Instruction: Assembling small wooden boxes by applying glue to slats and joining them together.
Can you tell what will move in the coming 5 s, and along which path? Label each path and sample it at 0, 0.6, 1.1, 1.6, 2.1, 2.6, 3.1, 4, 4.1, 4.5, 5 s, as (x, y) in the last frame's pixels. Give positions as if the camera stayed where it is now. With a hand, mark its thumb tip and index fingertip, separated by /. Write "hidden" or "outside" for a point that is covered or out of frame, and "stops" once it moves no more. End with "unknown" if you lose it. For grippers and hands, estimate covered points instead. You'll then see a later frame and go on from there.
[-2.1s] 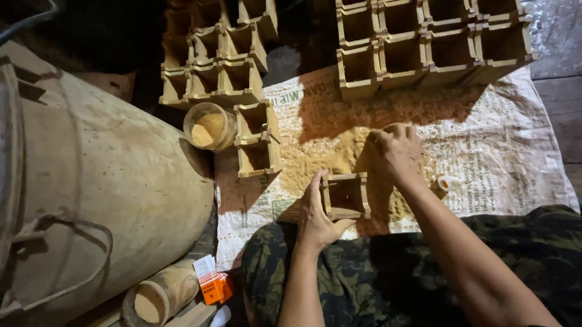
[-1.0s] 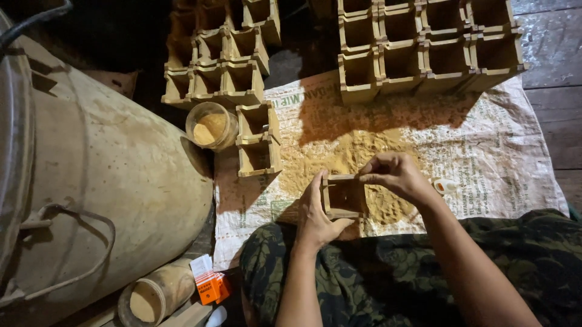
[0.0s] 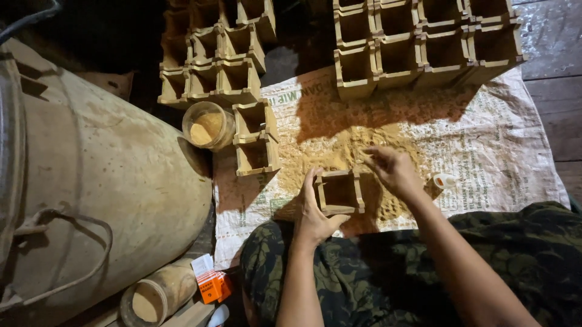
small open wooden box: (339, 193) (347, 195) (341, 200) (338, 203) (337, 203) (344, 197) (352, 201) (338, 203) (341, 200) (339, 190) (337, 190)
left hand: (350, 217)/(318, 166) (348, 220)/(325, 172) (352, 216)/(333, 177) (347, 215)/(331, 178) (349, 217)/(329, 177) (350, 223)/(321, 176) (350, 224)/(332, 179) (351, 216)/(332, 179) (351, 216)/(331, 178) (348, 217)/(315, 170) (347, 217)/(316, 170)
right hand: (367, 163)/(364, 152) (382, 159)/(386, 160) (347, 185)/(350, 185) (346, 196)/(333, 189) (350, 194)/(336, 187) (377, 194)/(381, 189) (373, 177)/(376, 182) (351, 197)/(333, 189) (355, 195)/(334, 188) (397, 189)/(389, 184) (382, 210)/(385, 209)

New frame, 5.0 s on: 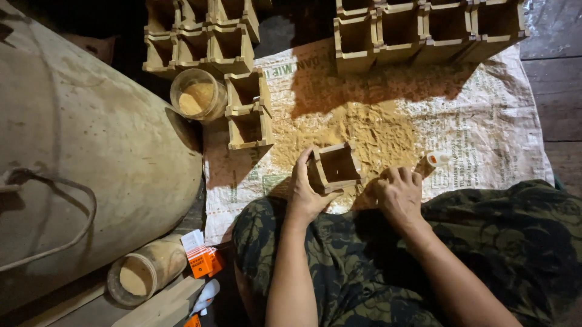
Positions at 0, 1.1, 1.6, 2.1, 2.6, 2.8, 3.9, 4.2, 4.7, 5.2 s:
small open wooden box: (335, 168) (335, 168) (335, 167) (337, 168) (346, 170) (347, 169) (345, 170) (341, 169) stops
small white glue bottle: (436, 159) (436, 159) (436, 159) (436, 159) (436, 159) (436, 159) (436, 159) (436, 159) (441, 159) (398, 194)
left hand: (344, 195)/(313, 147) (343, 192)/(314, 146) (342, 194)/(315, 147) (347, 193)/(313, 145) (350, 193)/(327, 149) (349, 193)/(329, 150) (341, 195)/(326, 151) (341, 197)/(320, 149) (347, 195)/(317, 150) (344, 195)/(314, 150)
right hand: (376, 190)/(380, 189) (365, 176)/(365, 170) (360, 177)/(361, 167) (382, 181)/(379, 179) (363, 183)/(363, 188) (353, 187)/(354, 191) (358, 201)/(338, 196) (372, 201)/(367, 194) (427, 159)/(453, 149) (387, 197)/(399, 186)

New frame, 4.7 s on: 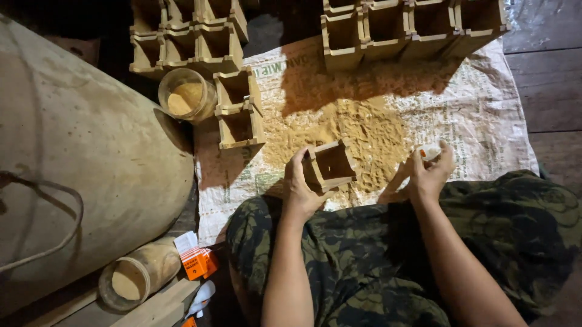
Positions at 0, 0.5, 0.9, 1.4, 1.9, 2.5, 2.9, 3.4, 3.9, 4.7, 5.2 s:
small white glue bottle: (429, 153) (387, 189) (382, 189) (378, 190) (376, 191) (375, 191) (386, 178) (375, 163) (371, 164) (373, 165) (368, 167)
right hand: (416, 155)/(441, 143) (378, 192)/(389, 181) (377, 191)/(385, 181) (379, 187)/(383, 183) (376, 188)/(379, 184) (374, 189)/(379, 185) (386, 174)/(389, 174) (375, 158)/(377, 158) (369, 159)/(374, 160) (375, 161)/(376, 161) (368, 163)/(372, 161)

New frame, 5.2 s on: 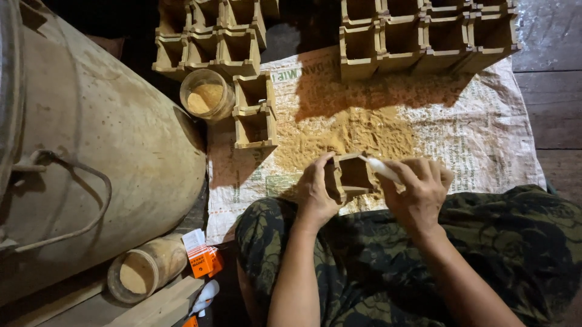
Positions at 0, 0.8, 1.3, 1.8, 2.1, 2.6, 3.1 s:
small white glue bottle: (383, 170) (366, 174) (370, 176) (367, 198) stops
left hand: (349, 196)/(332, 154) (349, 191)/(335, 156) (346, 193)/(332, 156) (340, 191)/(325, 152) stops
right hand: (382, 167)/(386, 165) (365, 169)/(366, 168) (370, 176)/(373, 172) (366, 198)/(369, 191) (366, 198)/(363, 190) (374, 198)/(371, 193) (373, 201)/(369, 192)

